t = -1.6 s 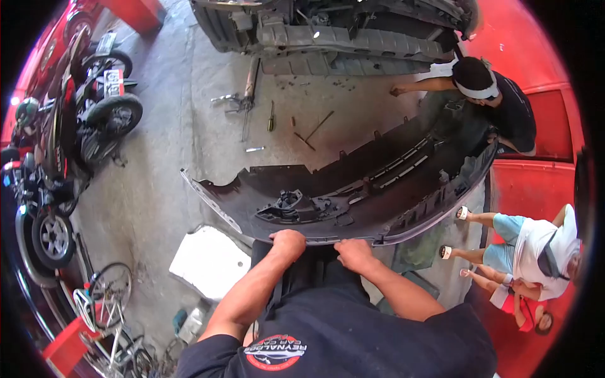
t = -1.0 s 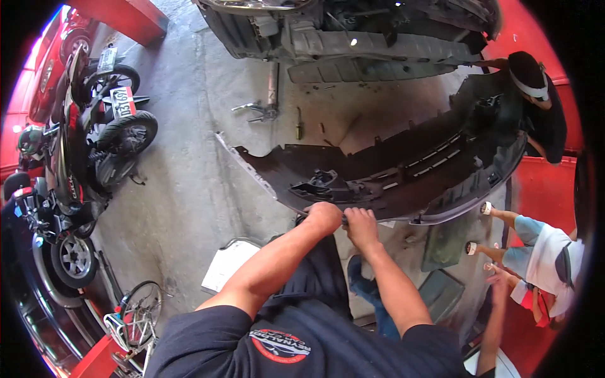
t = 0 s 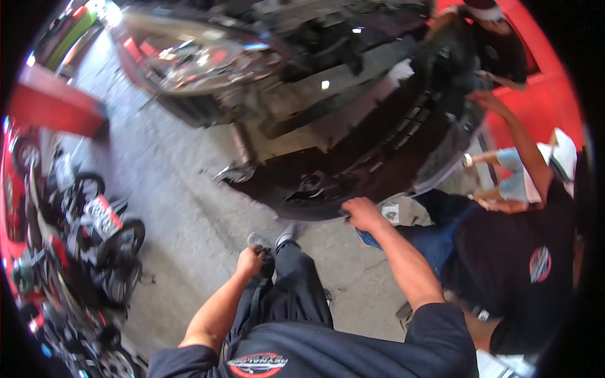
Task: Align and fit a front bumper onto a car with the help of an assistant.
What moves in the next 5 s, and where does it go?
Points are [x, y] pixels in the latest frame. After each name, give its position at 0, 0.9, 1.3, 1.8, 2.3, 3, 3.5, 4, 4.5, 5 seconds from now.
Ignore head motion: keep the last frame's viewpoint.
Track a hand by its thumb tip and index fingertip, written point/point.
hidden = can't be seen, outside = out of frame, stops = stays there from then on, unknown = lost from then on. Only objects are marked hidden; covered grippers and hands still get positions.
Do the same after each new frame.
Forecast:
silver car front bumper: [388, 151] [377, 159] [374, 163] [371, 170] [374, 174] [371, 168] [365, 161] [351, 164] stops
left hand: [264, 253]/[262, 247] [238, 202]/[246, 199] [234, 216]/[249, 213] [238, 223]/[251, 219] [249, 234]/[259, 228] [261, 243]/[264, 237] [275, 260]/[271, 257] [275, 255]/[281, 235] [269, 248]/[275, 241] [265, 244]/[270, 239]
right hand: [351, 219]/[347, 212] [334, 218]/[329, 214] [337, 225]/[333, 222] [344, 231]/[341, 227] [350, 235]/[347, 232] [355, 236]/[352, 233] [352, 236]/[351, 232] [350, 237]/[349, 232] stops

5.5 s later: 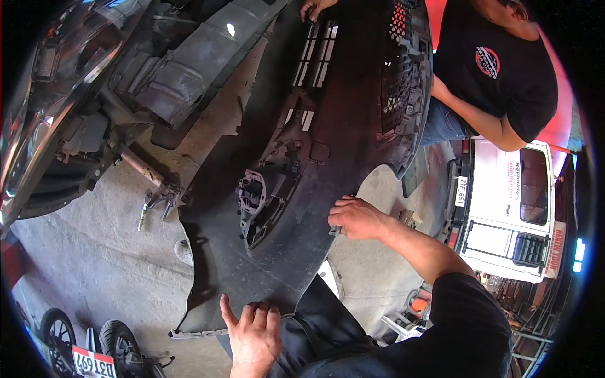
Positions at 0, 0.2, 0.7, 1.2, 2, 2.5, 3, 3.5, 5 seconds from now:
silver car front bumper: [312, 137] [309, 135] [307, 135] [306, 134] [335, 125] [347, 137] [330, 139] [320, 131] [278, 194]
left hand: [270, 319]/[271, 311] [265, 319]/[267, 311] [257, 322]/[260, 312] [255, 322]/[260, 313] [262, 328]/[263, 319] [258, 324]/[252, 308] [214, 320]/[211, 319] [201, 321]/[198, 319] [137, 221]/[137, 204]
right hand: [343, 230]/[338, 225] [342, 231]/[337, 226] [340, 232]/[334, 227] [341, 232]/[335, 228] [338, 232]/[332, 229] [327, 238]/[322, 233] [311, 241]/[307, 230] [308, 246]/[302, 232] [279, 264]/[293, 223]

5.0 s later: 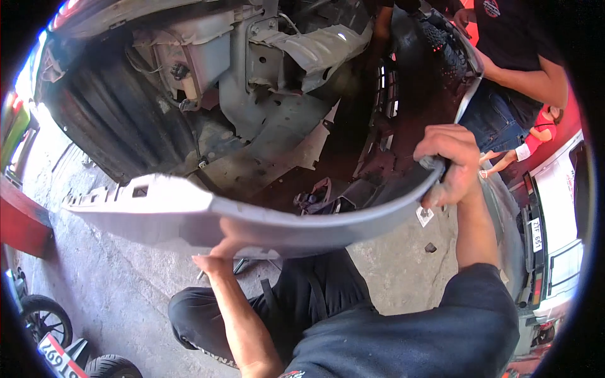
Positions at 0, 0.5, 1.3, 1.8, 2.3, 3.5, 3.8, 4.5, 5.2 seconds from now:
silver car front bumper: [383, 170] [382, 153] [374, 178] [377, 175] [376, 174] [398, 170] [392, 145] [420, 156] [392, 155]
left hand: [191, 242]/[196, 227] [208, 244]/[210, 234] [202, 251]/[226, 238] [203, 244]/[227, 235] [200, 245]/[223, 239] [195, 244]/[218, 246] [170, 264]/[183, 255] [224, 246]/[220, 231] [238, 243]/[242, 231]
right hand: [412, 222]/[417, 154] [398, 213]/[413, 156] [411, 219]/[423, 151] [426, 220]/[422, 142] [421, 207]/[430, 139] [463, 176]/[450, 134] [507, 85]/[467, 84] [511, 168]/[488, 105] [392, 174]/[414, 161]

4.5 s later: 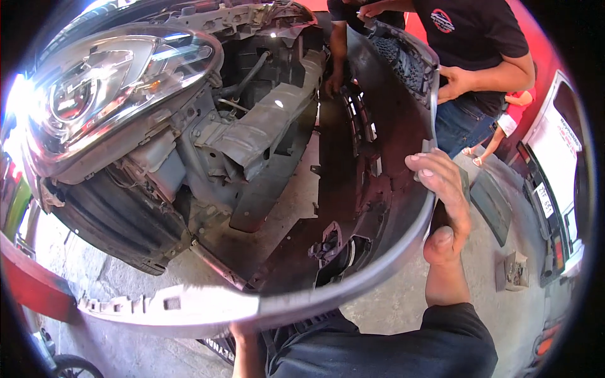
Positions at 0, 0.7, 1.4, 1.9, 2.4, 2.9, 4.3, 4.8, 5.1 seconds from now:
silver car front bumper: [378, 213] [355, 214] [337, 170] [289, 175] [253, 163] [235, 178] [246, 123] [257, 116] [259, 110]
left hand: [231, 304]/[227, 291] [243, 299]/[246, 288] [200, 275]/[205, 269] [181, 274]/[188, 263] [170, 270]/[174, 261] [131, 269]/[129, 265] [97, 237]/[110, 228] [92, 233]/[106, 224] [109, 242]/[120, 226]
right hand: [439, 244]/[421, 170] [324, 262]/[349, 242] [233, 246]/[231, 188] [273, 249]/[281, 216] [294, 259]/[293, 256] [290, 221]/[272, 226] [274, 222]/[257, 221] stops

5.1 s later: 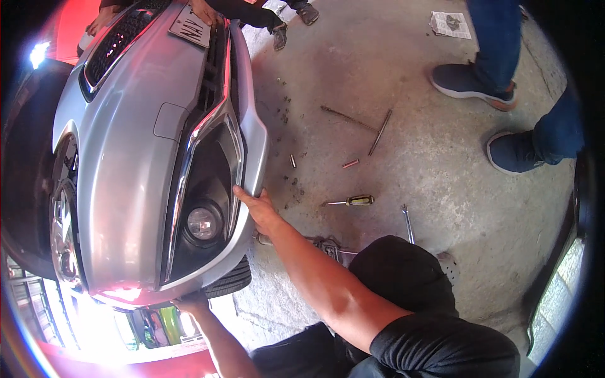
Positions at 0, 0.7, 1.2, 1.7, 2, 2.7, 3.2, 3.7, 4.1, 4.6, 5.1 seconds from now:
silver car front bumper: [149, 130] [159, 124] [149, 127] [162, 145] [160, 137] [155, 130] [156, 132] [182, 166] [162, 200] [136, 246] [133, 269]
left hand: [169, 297]/[174, 280] [182, 293]/[189, 274] [180, 295]/[184, 277] [183, 293]/[186, 276] [182, 293]/[185, 276] [180, 291]/[183, 274] [181, 291]/[187, 275] [190, 284]/[195, 271] [180, 292]/[182, 276] [173, 303]/[180, 294] [181, 301]/[190, 288]
right hand: [234, 188]/[247, 188] [241, 192]/[262, 189] [233, 193]/[259, 191] [242, 191]/[262, 187] [242, 192]/[267, 191] [240, 192]/[257, 190] [241, 193]/[258, 192] [258, 184]/[261, 193] [244, 181]/[255, 182] [129, 220]/[147, 190] [75, 258]/[72, 234]

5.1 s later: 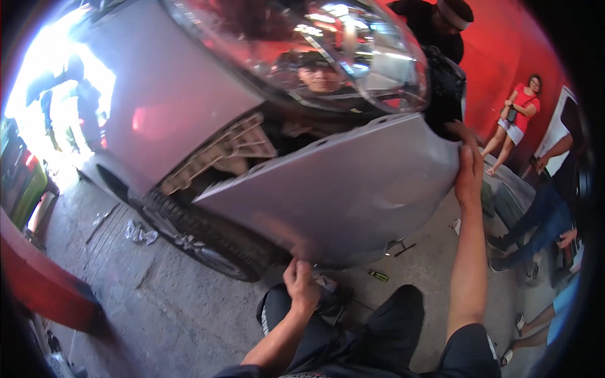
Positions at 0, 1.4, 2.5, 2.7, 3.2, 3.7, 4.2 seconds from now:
silver car front bumper: [359, 184] [432, 174] [378, 209] [390, 196] [391, 195] [400, 239] [384, 277]
left hand: [298, 262]/[309, 254] [224, 261]/[255, 244] [200, 263]/[205, 239] [201, 242]/[215, 223] [201, 238]/[213, 219] [209, 266]/[226, 253] [221, 281]/[243, 291]
right hand: [465, 143]/[457, 126] [432, 145]/[445, 150] [389, 147]/[398, 148] [385, 151]/[395, 152] [406, 160]/[411, 153] [419, 235]/[407, 246] [373, 247]/[361, 252]

